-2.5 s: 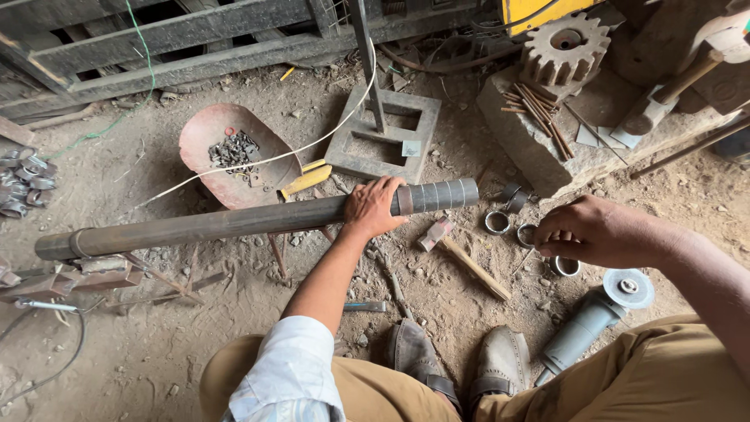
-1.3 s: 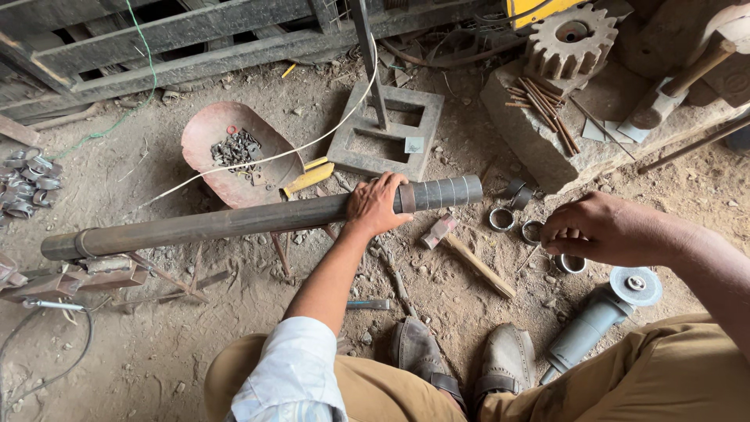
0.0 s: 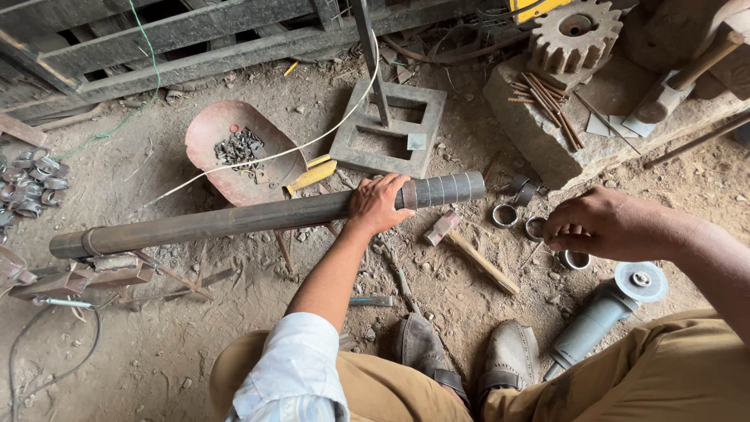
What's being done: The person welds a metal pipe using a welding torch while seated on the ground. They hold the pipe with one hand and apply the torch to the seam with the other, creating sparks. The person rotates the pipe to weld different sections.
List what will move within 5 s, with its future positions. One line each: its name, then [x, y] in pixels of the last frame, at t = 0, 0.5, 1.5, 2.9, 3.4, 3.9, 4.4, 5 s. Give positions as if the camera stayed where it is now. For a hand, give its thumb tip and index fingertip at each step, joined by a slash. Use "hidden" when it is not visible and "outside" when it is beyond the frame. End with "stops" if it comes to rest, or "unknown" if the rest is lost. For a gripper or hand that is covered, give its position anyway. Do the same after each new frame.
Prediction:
left hand: [412, 218]/[405, 177] [413, 218]/[406, 176] [412, 214]/[405, 175] [394, 216]/[393, 175] [381, 209]/[389, 174] [400, 212]/[393, 171] [407, 214]/[403, 173] [415, 221]/[406, 172]
right hand: [544, 247]/[542, 240] [544, 247]/[542, 241] [549, 246]/[544, 235] [546, 239]/[541, 232] [541, 228]/[536, 223] [478, 206]/[481, 208] [422, 165]/[421, 164] [426, 169]/[430, 171]

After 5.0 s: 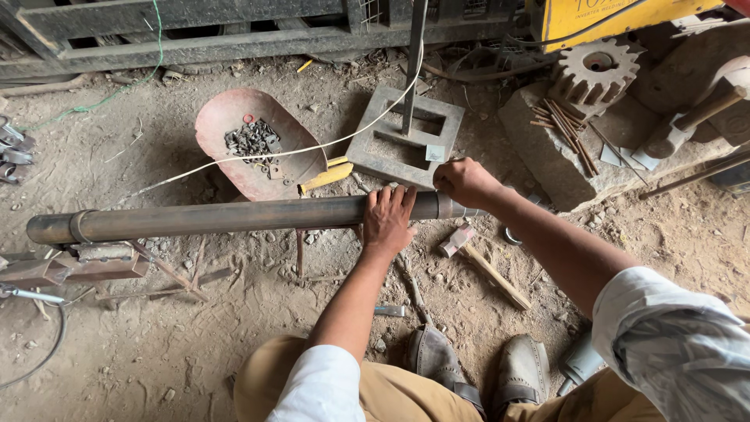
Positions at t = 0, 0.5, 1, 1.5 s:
left hand: [415, 231]/[411, 181] [398, 209]/[409, 187] [403, 230]/[406, 204] [401, 217]/[407, 185]

